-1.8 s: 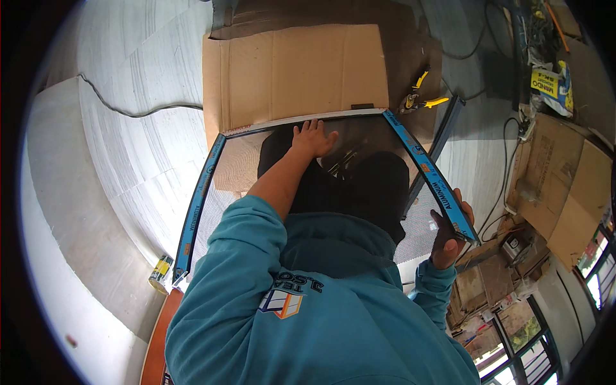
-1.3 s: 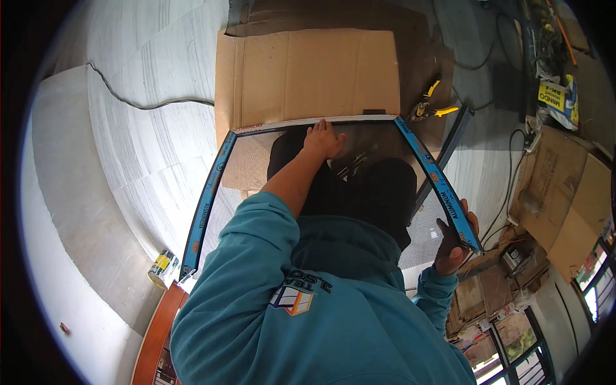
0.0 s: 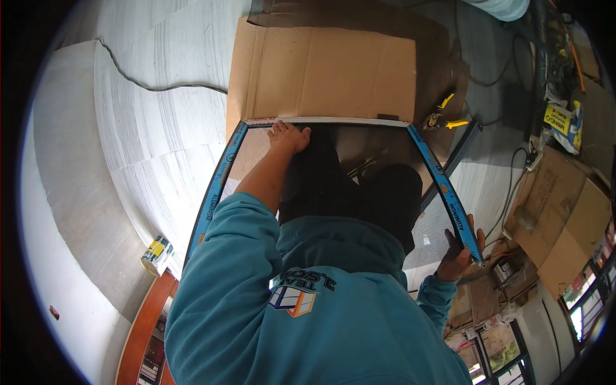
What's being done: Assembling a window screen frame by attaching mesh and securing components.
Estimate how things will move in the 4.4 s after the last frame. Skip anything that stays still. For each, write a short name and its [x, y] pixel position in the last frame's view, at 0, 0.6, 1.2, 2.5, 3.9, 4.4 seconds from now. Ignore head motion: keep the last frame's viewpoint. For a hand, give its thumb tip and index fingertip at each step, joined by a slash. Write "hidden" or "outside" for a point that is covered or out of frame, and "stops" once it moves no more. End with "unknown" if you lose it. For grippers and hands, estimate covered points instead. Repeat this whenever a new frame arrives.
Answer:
aluminum window screen frame with black mesh: [330, 183] [340, 176] [352, 178] [315, 162] [306, 158] [311, 153]
left hand: [307, 130]/[283, 122] [358, 137]/[348, 126] [397, 137]/[387, 126] [171, 186]/[135, 144] [166, 174]/[146, 145] [149, 149]/[144, 137]
right hand: [467, 251]/[481, 227] [466, 250]/[481, 236] [467, 243]/[481, 232] [511, 122]/[518, 120] [515, 128]/[524, 125] [511, 117]/[517, 109]

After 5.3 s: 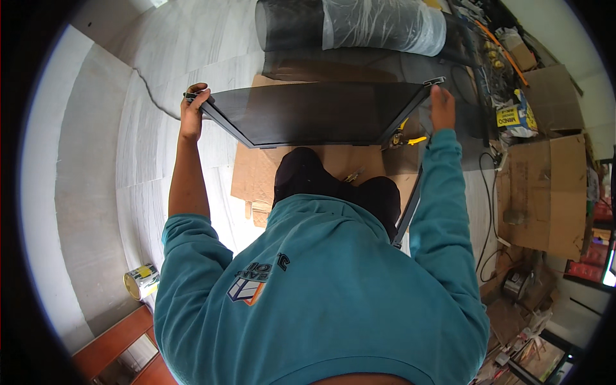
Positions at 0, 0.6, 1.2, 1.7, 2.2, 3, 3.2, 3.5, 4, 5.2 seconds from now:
aluminum window screen frame with black mesh: [316, 116] [316, 115] [263, 119] [306, 185] [314, 191] [310, 181] [313, 183] [309, 187] [310, 183] [303, 187]
left hand: [205, 94]/[204, 88] [200, 98]/[200, 91] [211, 155]/[203, 140] [194, 183]/[202, 173] [279, 159]/[294, 146] [281, 157]/[285, 149] [308, 144]/[305, 143] [303, 146]/[298, 146] [296, 152]/[288, 147] [276, 157]/[289, 148]
right hand: [430, 88]/[437, 92] [411, 114]/[424, 110] [329, 93]/[324, 83] [295, 139]/[297, 137] [292, 155]/[298, 158] [279, 153]/[285, 156] [294, 145]/[302, 150] [293, 147]/[300, 151] [289, 148]/[293, 149] [286, 148]/[298, 150]

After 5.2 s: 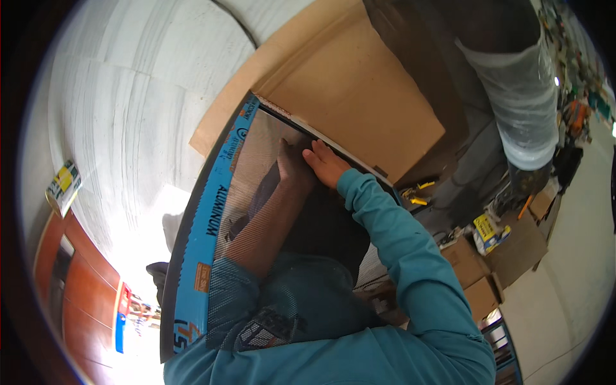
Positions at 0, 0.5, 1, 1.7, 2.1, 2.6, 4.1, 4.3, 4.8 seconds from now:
aluminum window screen frame with black mesh: [294, 221] [295, 222] [296, 223] [296, 221] [299, 216] [353, 240] [382, 182] [384, 203] [377, 247]
dark gray aluminum frame rail: hidden hidden hidden hidden hidden [423, 278] [374, 232] [379, 240] [448, 376]
left hand: [281, 140]/[306, 132] [279, 139]/[309, 135] [280, 139]/[310, 134] [282, 136]/[310, 129] [251, 188]/[218, 161] [202, 248]/[183, 172] [54, 200]/[130, 43] [57, 230]/[127, 63] [105, 255]/[162, 123]
right hand: [304, 152]/[314, 142] [302, 152]/[313, 142] [300, 154]/[311, 142] [304, 148]/[311, 138] [314, 147]/[322, 139] [491, 257]/[497, 248] [348, 239]/[355, 241] [357, 243]/[361, 238] [423, 316]/[441, 307]

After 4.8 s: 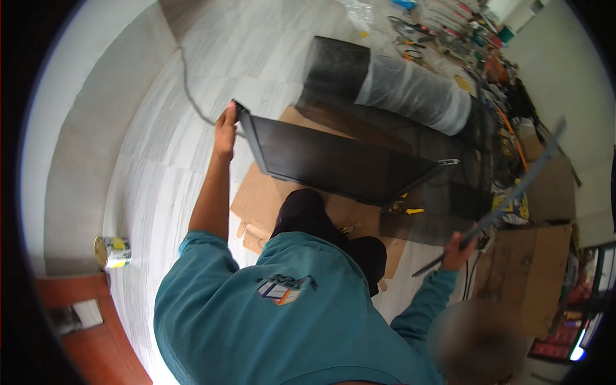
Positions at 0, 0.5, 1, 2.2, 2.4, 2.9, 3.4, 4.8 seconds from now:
aluminum window screen frame with black mesh: [332, 166] [324, 161] [314, 157] [314, 158] [311, 154] [338, 164] [345, 164] [356, 169]
dark gray aluminum frame rail: [505, 205] [321, 140] [317, 110] [353, 112] [347, 110] [359, 123] [357, 124] [353, 132]
left hand: [231, 104]/[241, 109] [243, 101]/[248, 105] [241, 101]/[247, 105] [234, 103]/[245, 109] [234, 103]/[245, 109] [229, 104]/[241, 105] [226, 103]/[238, 106] [218, 97]/[234, 102]
right hand: [454, 236]/[470, 226] [385, 194]/[402, 163] [392, 165]/[391, 176] [349, 100]/[351, 99] [339, 100]/[343, 99] [329, 105]/[332, 106] [323, 105]/[339, 109] [461, 161]/[467, 169]

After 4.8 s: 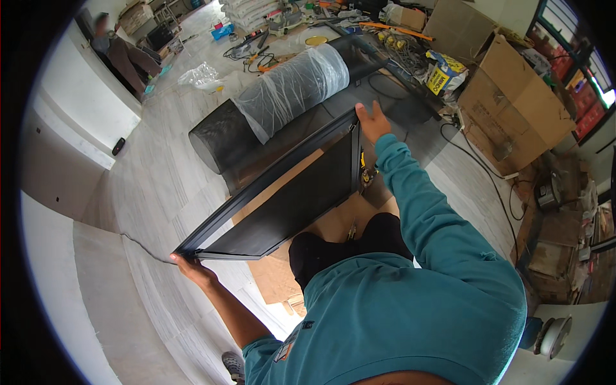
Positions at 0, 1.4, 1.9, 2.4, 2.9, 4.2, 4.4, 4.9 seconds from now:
aluminum window screen frame with black mesh: [294, 204] [285, 207] [278, 206] [278, 214] [283, 212] [312, 185] stops
dark gray aluminum frame rail: [269, 178] [266, 178] [267, 186] [261, 182] [265, 179] [282, 163] [291, 156] [291, 158]
left hand: [171, 256]/[183, 246] [173, 240]/[187, 238] [180, 243]/[191, 247] [178, 242]/[190, 240] [187, 235]/[196, 239] [320, 154]/[302, 147] [323, 153]/[303, 149] [325, 160]/[304, 150]
right hand: [358, 105]/[372, 102] [354, 101]/[358, 112] [357, 104]/[357, 111] [350, 100]/[352, 106] [351, 101]/[350, 106] [343, 111]/[346, 119] [339, 111]/[346, 122] [338, 112]/[345, 117]

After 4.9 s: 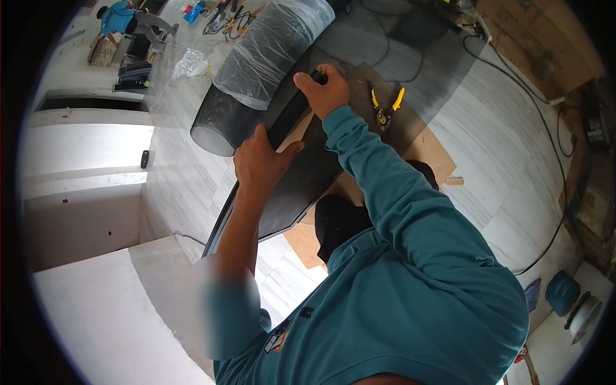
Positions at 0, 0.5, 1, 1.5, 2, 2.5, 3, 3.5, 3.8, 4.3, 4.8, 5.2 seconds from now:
aluminum window screen frame with black mesh: [294, 178] [295, 173] [290, 170] [283, 178] [273, 197] [271, 202] [267, 207] [271, 199] [274, 197] [280, 192] stops
dark gray aluminum frame rail: [255, 159] [259, 159] [254, 160] [249, 171] [249, 179] [251, 174] [250, 181] [256, 176] [251, 175] [252, 167] [252, 170] [250, 172]
left hand: [296, 145]/[268, 142] [290, 147]/[268, 141] [284, 140]/[266, 137] [258, 175]/[244, 166] [247, 195]/[232, 187] [229, 230]/[216, 223] [224, 239]/[214, 240] [228, 237]/[218, 237] [225, 237]/[215, 233] [249, 194]/[237, 183] stops
right hand: [296, 76]/[312, 76] [301, 78]/[317, 72] [307, 77]/[314, 78] [302, 75]/[312, 79] [312, 64]/[316, 68] [320, 61]/[322, 64] [328, 56]/[329, 61] [336, 53]/[334, 57] [316, 60]/[323, 59] [314, 59]/[332, 51] [311, 66]/[322, 66] [309, 66]/[320, 68]

